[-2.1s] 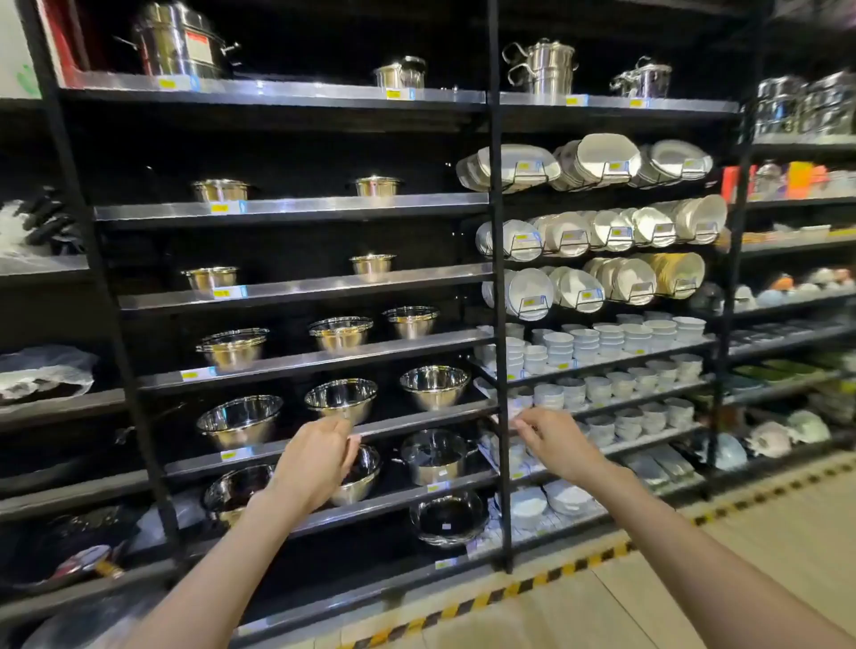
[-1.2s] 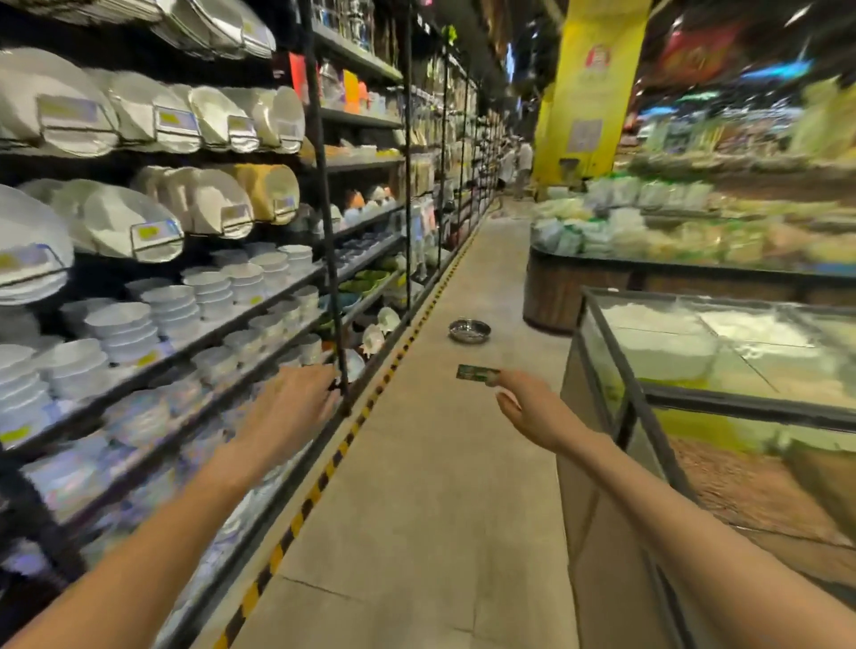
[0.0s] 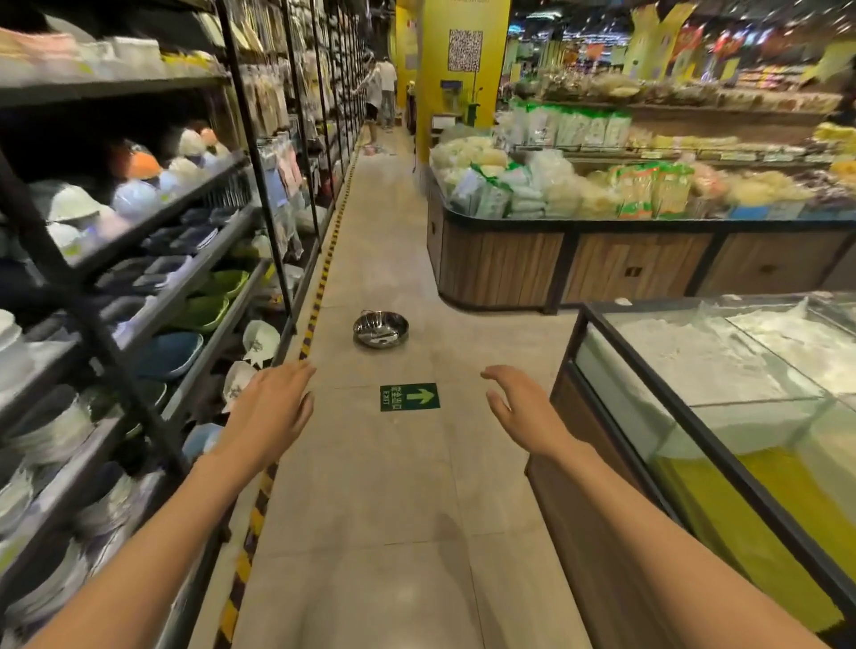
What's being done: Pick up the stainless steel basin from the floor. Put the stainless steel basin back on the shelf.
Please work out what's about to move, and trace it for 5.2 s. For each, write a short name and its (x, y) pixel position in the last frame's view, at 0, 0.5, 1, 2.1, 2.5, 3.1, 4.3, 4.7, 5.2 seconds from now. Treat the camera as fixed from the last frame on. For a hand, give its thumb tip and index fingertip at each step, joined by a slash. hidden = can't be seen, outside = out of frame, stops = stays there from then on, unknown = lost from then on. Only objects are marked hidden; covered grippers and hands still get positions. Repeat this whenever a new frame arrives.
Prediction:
divided stainless steel basin with two handles: (381, 329) (381, 329) (381, 329) (381, 329) (379, 331) (379, 323) (343, 201) (323, 206) (312, 235)
left hand: (313, 395)/(315, 365) (308, 267)/(306, 262) (336, 217)/(336, 218) (351, 305)/(349, 299) (358, 331)/(354, 323) (357, 324)/(357, 316) (316, 204)/(309, 194) (304, 212)/(288, 201) (319, 236)/(292, 236)
right hand: (489, 392)/(483, 373) (427, 265)/(427, 259) (419, 226)/(418, 224) (401, 305)/(403, 302) (400, 326)/(402, 324) (396, 314)/(402, 318) (372, 195)/(371, 189) (341, 196)/(332, 189) (305, 221)/(285, 216)

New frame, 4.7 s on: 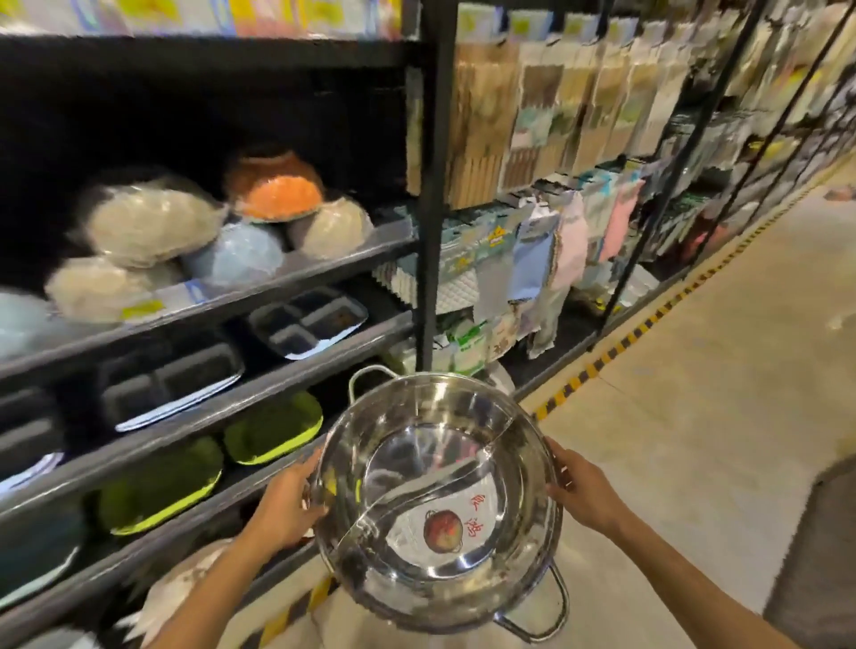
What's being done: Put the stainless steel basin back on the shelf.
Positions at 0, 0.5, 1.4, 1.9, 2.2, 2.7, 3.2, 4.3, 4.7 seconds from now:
divided stainless steel basin with two handles: (437, 500) outside hidden hidden hidden hidden hidden hidden hidden
left hand: (339, 506)/(340, 439) outside unknown
right hand: (536, 482)/(535, 435) (257, 589)/(231, 525) unknown

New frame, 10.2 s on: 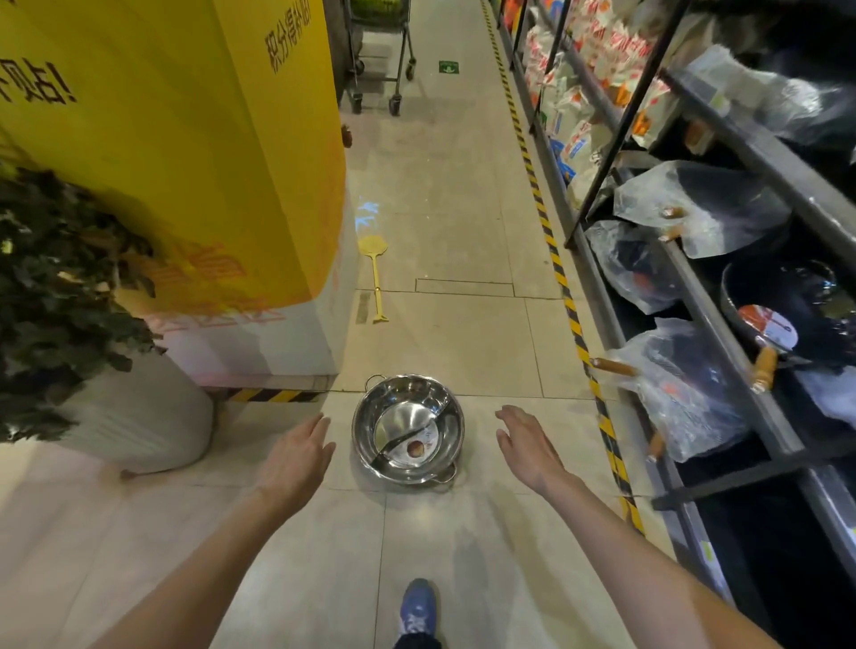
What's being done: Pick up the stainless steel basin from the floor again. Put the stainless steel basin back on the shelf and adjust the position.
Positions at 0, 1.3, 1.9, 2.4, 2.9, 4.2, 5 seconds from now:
divided stainless steel basin with two handles: (408, 430) (406, 437) (412, 417) (479, 383) (652, 563) (747, 621) (791, 602)
left hand: (335, 442)/(325, 414) (365, 425)/(361, 409) (360, 406)/(365, 386) (421, 332)/(437, 315) (592, 415)/(647, 403) (727, 527)/(745, 535) (756, 522)/(769, 519)
right hand: (502, 428)/(498, 409) (454, 430)/(455, 411) (467, 417)/(472, 394) (572, 409)/(595, 380) outside outside outside

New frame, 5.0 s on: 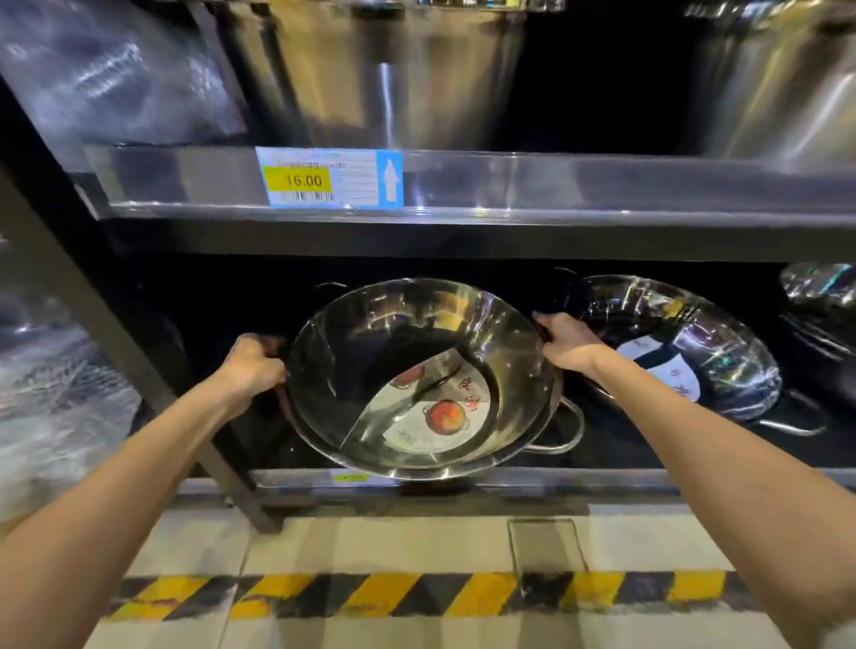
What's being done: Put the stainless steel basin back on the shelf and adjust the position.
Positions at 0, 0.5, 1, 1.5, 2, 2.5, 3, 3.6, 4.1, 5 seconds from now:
divided stainless steel basin with two handles: (421, 379) (413, 366) (415, 362) (414, 369) (411, 366) (407, 361) (399, 352) (378, 339) stops
left hand: (290, 376)/(293, 354) (297, 368)/(299, 351) (310, 369)/(299, 357) (318, 387)/(289, 354) (319, 398)/(287, 359) (339, 402)/(307, 365) (333, 405)/(299, 360) (311, 387)/(290, 352) (343, 356)/(314, 318) (640, 420)/(590, 396)
right hand: (532, 343)/(536, 313) (504, 327)/(504, 305) (536, 330)/(539, 311) (513, 401)/(541, 370) (497, 404)/(538, 363) (481, 415)/(505, 362) (477, 405)/(503, 351) (452, 383)/(494, 331) (522, 367)/(541, 333) (775, 433)/(789, 411)

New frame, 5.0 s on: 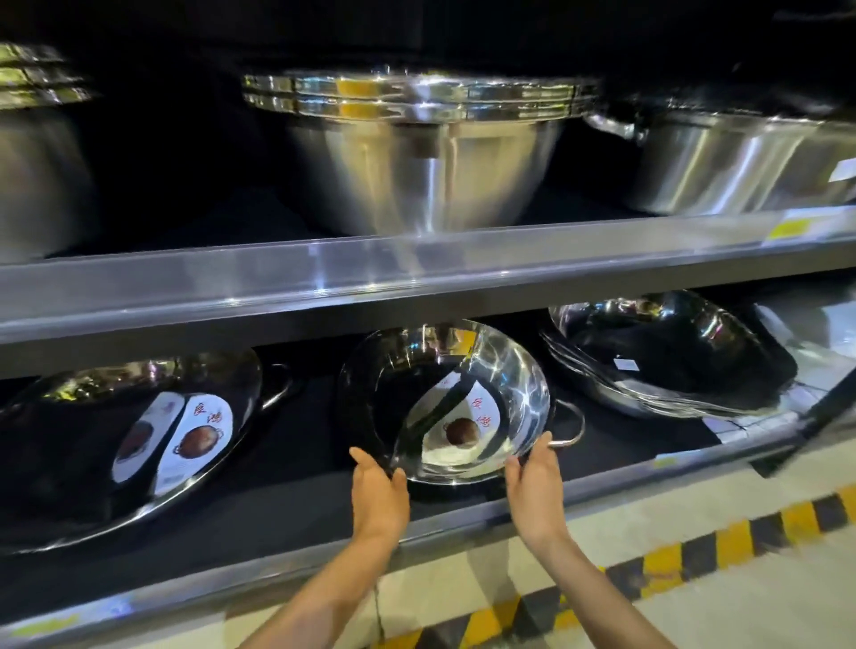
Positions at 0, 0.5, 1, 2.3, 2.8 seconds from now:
divided stainless steel basin with two handles: (444, 400) (448, 405) (430, 396) (434, 383) (433, 382)
left hand: (395, 472)/(356, 453) (363, 446)/(341, 407) (382, 452)/(367, 435) (395, 443)/(340, 378) (395, 441)/(336, 378)
right hand: (515, 459)/(531, 433) (535, 443)/(549, 417) (531, 406)/(538, 378) (514, 409)/(526, 357) (513, 407)/(531, 356)

